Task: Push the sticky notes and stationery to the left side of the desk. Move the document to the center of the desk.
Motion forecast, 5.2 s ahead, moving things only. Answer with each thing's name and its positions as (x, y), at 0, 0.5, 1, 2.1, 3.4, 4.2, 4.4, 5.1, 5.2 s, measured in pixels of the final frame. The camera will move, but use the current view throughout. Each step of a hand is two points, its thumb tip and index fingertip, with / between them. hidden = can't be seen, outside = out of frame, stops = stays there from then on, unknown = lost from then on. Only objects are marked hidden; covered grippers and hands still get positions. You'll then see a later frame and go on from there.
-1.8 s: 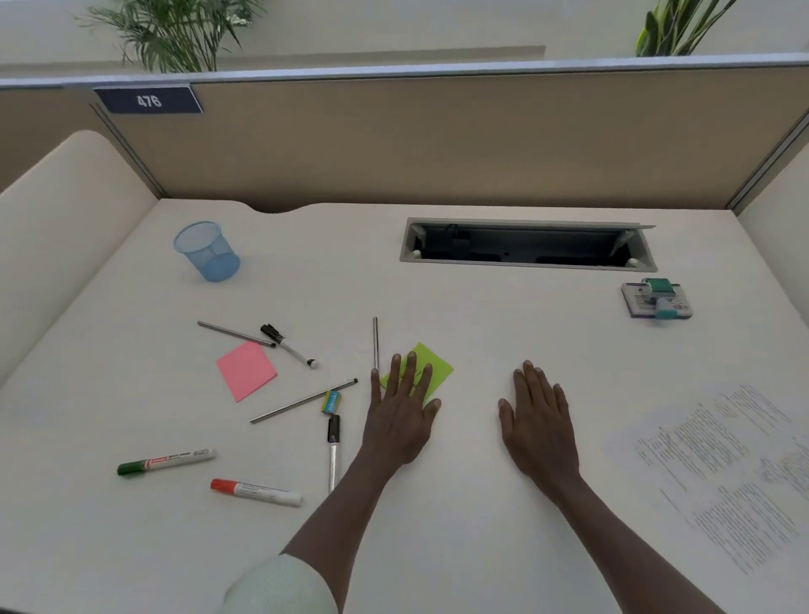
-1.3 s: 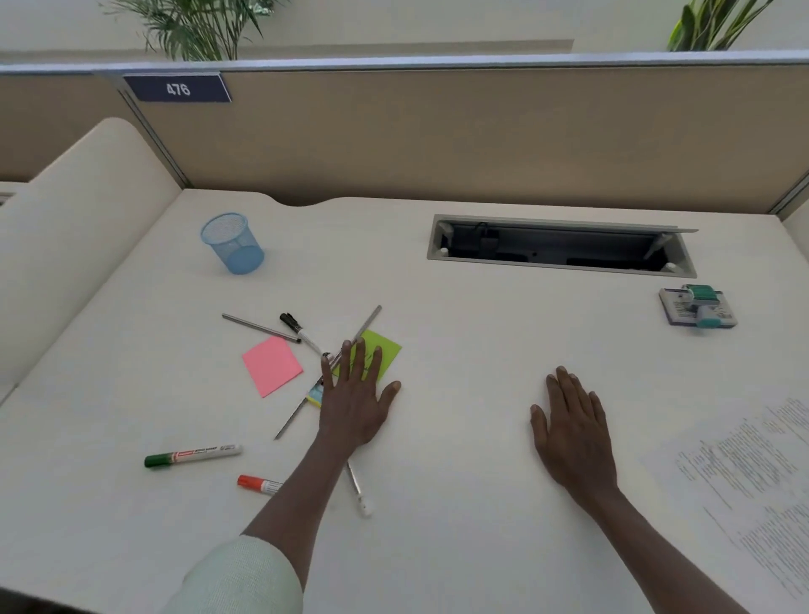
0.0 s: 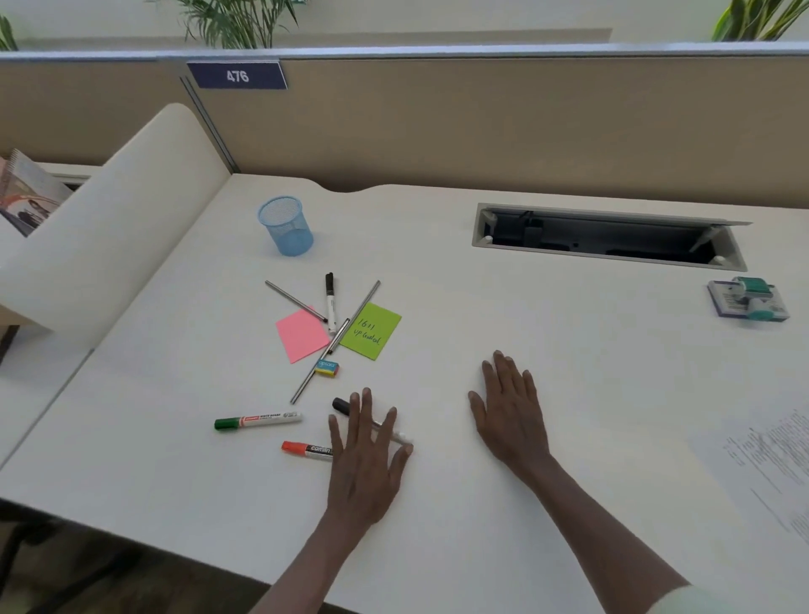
green sticky note: (372, 330) (372, 330) (372, 330) (360, 327) (299, 331) stops
gray pencil: (320, 361) (330, 339) (297, 327) (266, 324) stops
gray pencil: (358, 313) (358, 313) (358, 313) (353, 296) (302, 299) stops
black-capped white marker: (372, 423) (346, 385) (307, 343) (277, 339) stops
green-capped marker: (258, 420) (248, 410) (220, 385) (210, 371) stops
red-capped marker: (313, 451) (278, 417) (242, 390) stops
blue and yellow eraser: (326, 368) (326, 367) (292, 334) (261, 338) stops
printed paper document: (766, 471) (766, 471) (766, 471) (766, 471) (766, 471) outside (805, 478) (618, 392) (604, 380)
left hand: (402, 446)/(389, 413) (342, 396)/(338, 381) (302, 358)/(290, 337) (351, 326)/(350, 307) (350, 349)/(342, 318) (488, 404)/(473, 367) (490, 405)/(474, 369) (483, 412)/(471, 377) (483, 413)/(471, 377)
right hand: (478, 393)/(490, 364) (477, 392)/(490, 364) (478, 393)/(490, 366) (477, 392)/(489, 365) (476, 391)/(488, 364) (667, 423)/(724, 423) (662, 430)/(722, 448) (539, 427)/(581, 393) (532, 423)/(568, 385)

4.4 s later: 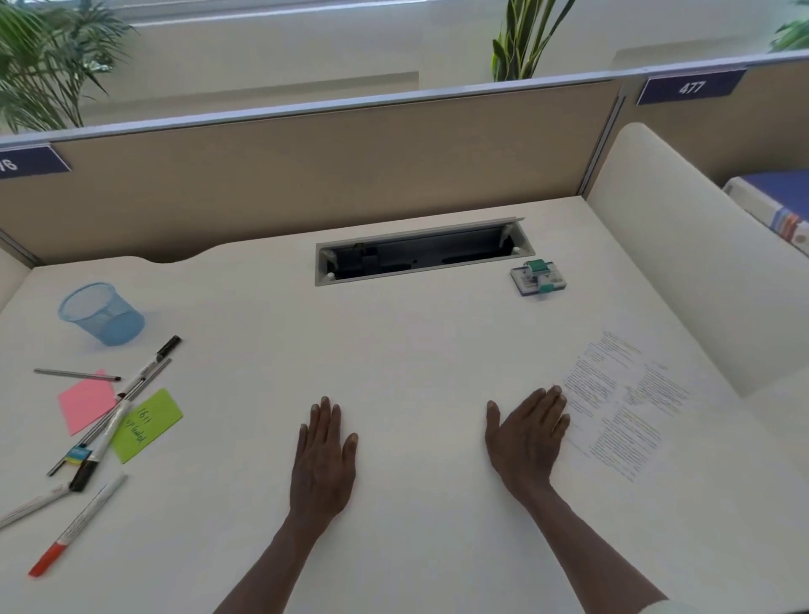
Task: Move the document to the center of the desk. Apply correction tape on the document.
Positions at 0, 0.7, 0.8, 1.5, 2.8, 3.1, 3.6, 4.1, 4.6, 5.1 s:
printed paper document: (622, 403) (485, 381) (471, 374) (418, 350) (407, 351) (407, 333) stops
teal-handled stamp: (540, 275) (540, 275) (540, 275) (540, 275) (540, 275) (540, 275) (542, 275) (564, 260) (584, 262) (544, 265)
left hand: (349, 436)/(331, 405) (346, 445)/(328, 415) (345, 446)/(327, 415) (371, 384)/(361, 356) (358, 374)/(347, 350) (404, 338)/(390, 316) (504, 296)/(486, 267) (534, 294)/(514, 259) (532, 258)/(526, 264) (526, 248)/(524, 253)
right hand: (495, 407)/(544, 405) (396, 441)/(427, 397) (390, 439)/(416, 393) (435, 368)/(449, 338) (451, 355)/(466, 328) (516, 312)/(532, 300) (535, 286)/(558, 279) (562, 267)/(576, 266) (588, 251)/(597, 256) (541, 260)/(554, 256)

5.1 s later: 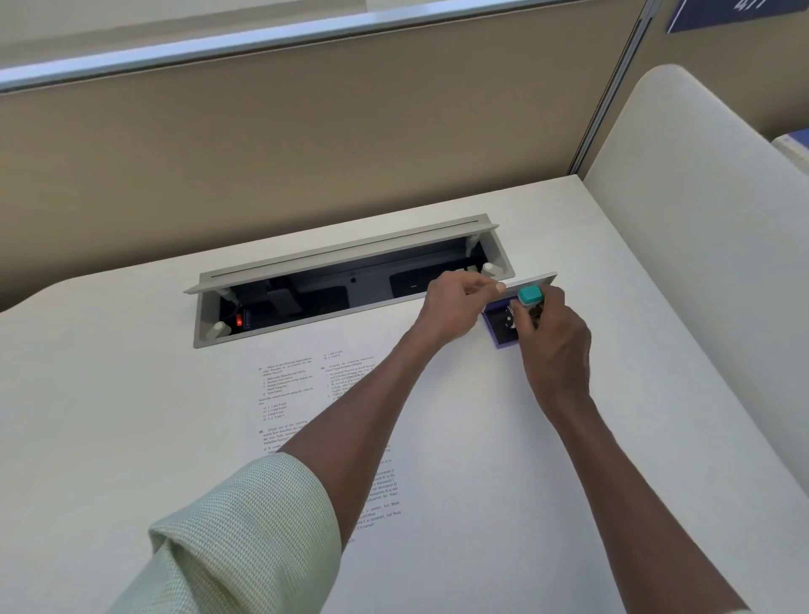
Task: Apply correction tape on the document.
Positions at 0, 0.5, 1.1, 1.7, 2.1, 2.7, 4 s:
teal-handled stamp: (525, 305) (522, 304) (570, 341) (507, 395) (464, 436) (412, 496) (400, 507)
left hand: (499, 282)/(496, 283) (499, 285)/(497, 289) (483, 291)/(485, 307) (344, 411)/(353, 397) (328, 499)/(325, 449) (330, 484)/(330, 438) (330, 485)/(329, 437)
right hand: (521, 303)/(540, 293) (519, 302)/(536, 297) (562, 336)/(586, 328) (497, 393)/(520, 378) (455, 433)/(471, 413) (408, 499)/(418, 463) (395, 514)/(405, 477)

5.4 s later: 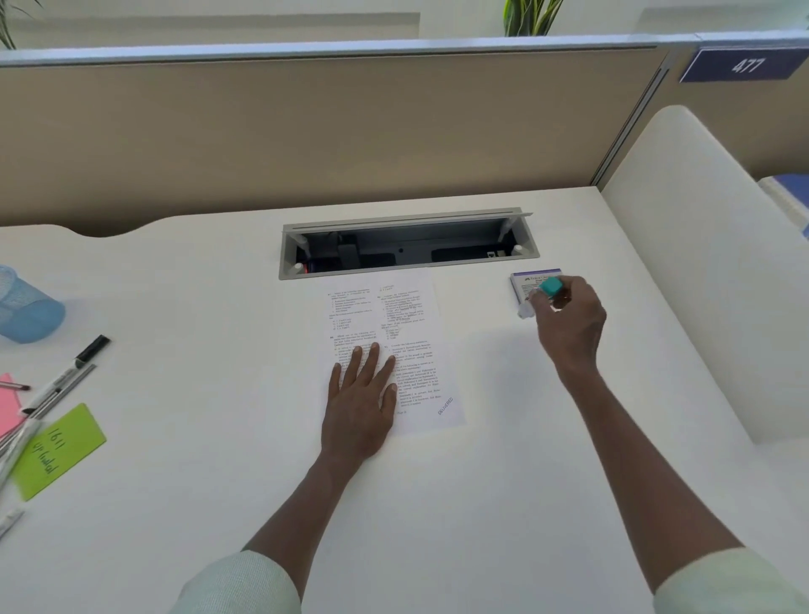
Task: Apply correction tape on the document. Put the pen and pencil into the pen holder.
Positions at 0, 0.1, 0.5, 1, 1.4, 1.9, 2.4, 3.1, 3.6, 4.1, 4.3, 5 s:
left hand: (388, 386)/(389, 356) (388, 387)/(388, 356) (388, 386)/(389, 356) (388, 386)/(389, 357) (388, 385)/(389, 356) (388, 386)/(388, 358) (384, 386)/(382, 354) (297, 439)/(302, 421) (135, 501)/(144, 488) outside outside (6, 473)/(6, 454)
right hand: (538, 294)/(549, 287) (549, 285)/(558, 267) (554, 289)/(569, 283) (540, 286)/(558, 289) (538, 294)/(556, 296) (532, 292)/(561, 297) (554, 327)/(574, 331) (481, 380)/(475, 374) (297, 421)/(290, 419) (111, 425)/(101, 431) (85, 386)/(83, 384) (95, 354)/(84, 352)

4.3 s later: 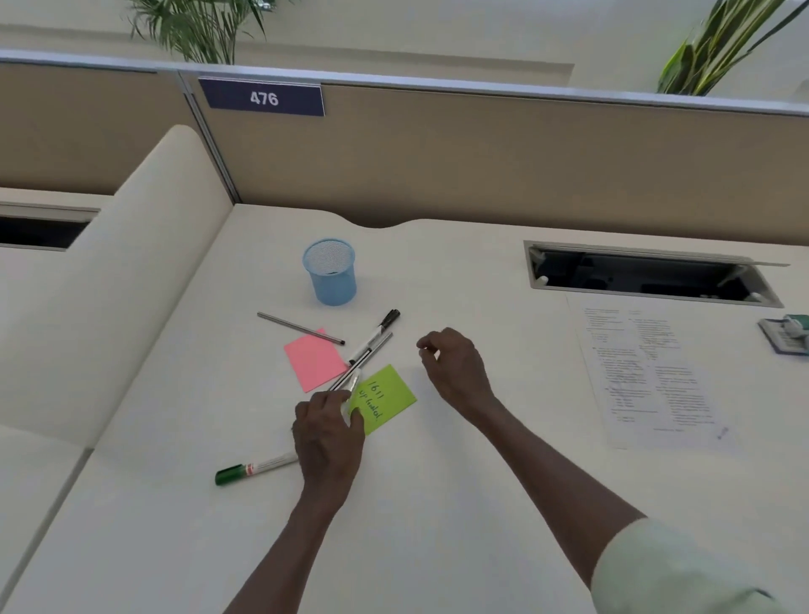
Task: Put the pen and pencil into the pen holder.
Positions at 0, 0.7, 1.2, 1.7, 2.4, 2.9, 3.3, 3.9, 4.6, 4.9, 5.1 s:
black-capped white marker: (377, 334) (375, 341) (377, 288) (354, 253) (343, 262) (343, 262) (343, 262) (343, 262) (343, 262) hidden hidden
black-capped white marker: (354, 381) (356, 388) (337, 330) (320, 257) hidden hidden hidden hidden hidden hidden hidden
green-capped marker: (262, 467) (262, 467) (262, 467) (262, 467) (262, 467) (262, 467) (285, 456) (291, 368) (318, 280) (328, 247) (332, 266)
red-capped marker: (323, 480) (323, 480) (323, 480) (323, 480) (323, 480) (323, 480) (323, 487) (362, 359) (350, 221) (346, 251) (347, 252)
left hand: (353, 416)/(348, 398) (351, 410)/(344, 394) (330, 346)/(327, 331) (311, 256)/(308, 247) (312, 330)/(311, 328) (292, 426)/(291, 420) (290, 464)/(287, 439) (287, 375)/(286, 368) (306, 255)/(307, 244) (324, 243)/(315, 242) (316, 252)/(309, 258)
right hand: (427, 350)/(419, 348) (409, 325)/(391, 322) (412, 294)/(403, 287) (380, 250)/(373, 248) (378, 322)/(369, 320) (349, 449)/(325, 445) (340, 464)/(327, 469) (371, 367)/(361, 355) (356, 220)/(354, 199) (353, 236)/(354, 224) (364, 238)/(365, 227)

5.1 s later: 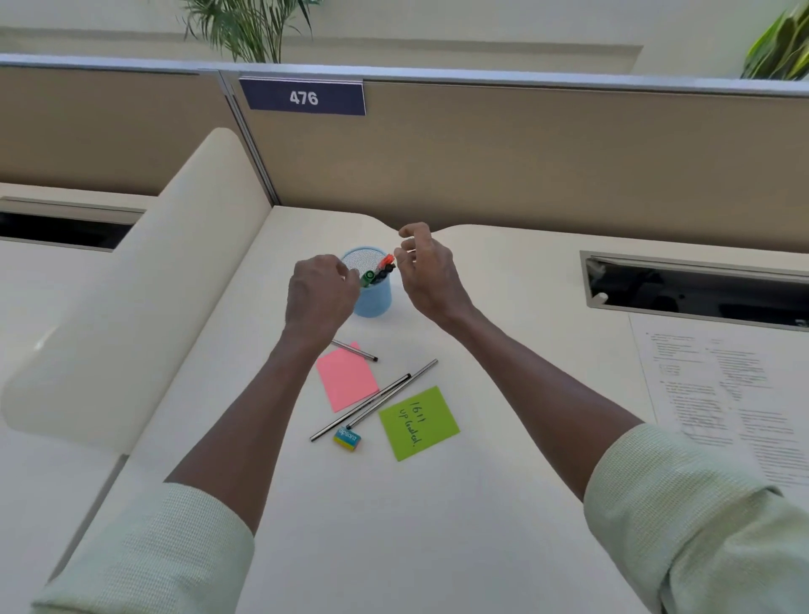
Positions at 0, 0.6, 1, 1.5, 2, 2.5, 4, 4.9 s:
gray pencil: (350, 348) (350, 348) (350, 348) (350, 348) (350, 348) (350, 348) (329, 345) (322, 296)
gray pencil: (360, 408) (360, 408) (363, 406) (358, 381) (310, 274) (337, 255) hidden hidden
gray pencil: (393, 394) (393, 394) (392, 406) (392, 354) (401, 251) (385, 253) hidden hidden
blue and yellow eraser: (346, 438) (346, 438) (346, 438) (346, 438) (346, 438) (346, 438) (339, 427) (305, 371)
left hand: (350, 266)/(343, 272) (321, 404)/(335, 394) (321, 438)/(328, 422) (300, 416)/(310, 407) (259, 292)/(263, 282) (342, 249)/(338, 240) (356, 439)/(336, 413) (319, 381)/(307, 357)
right hand: (403, 252)/(404, 239) (437, 363)/(415, 352) (442, 372)/(438, 378) (456, 341)/(446, 345) (478, 259)/(464, 266) (426, 226)/(411, 231) (379, 349)/(376, 348) (346, 334)/(340, 329)

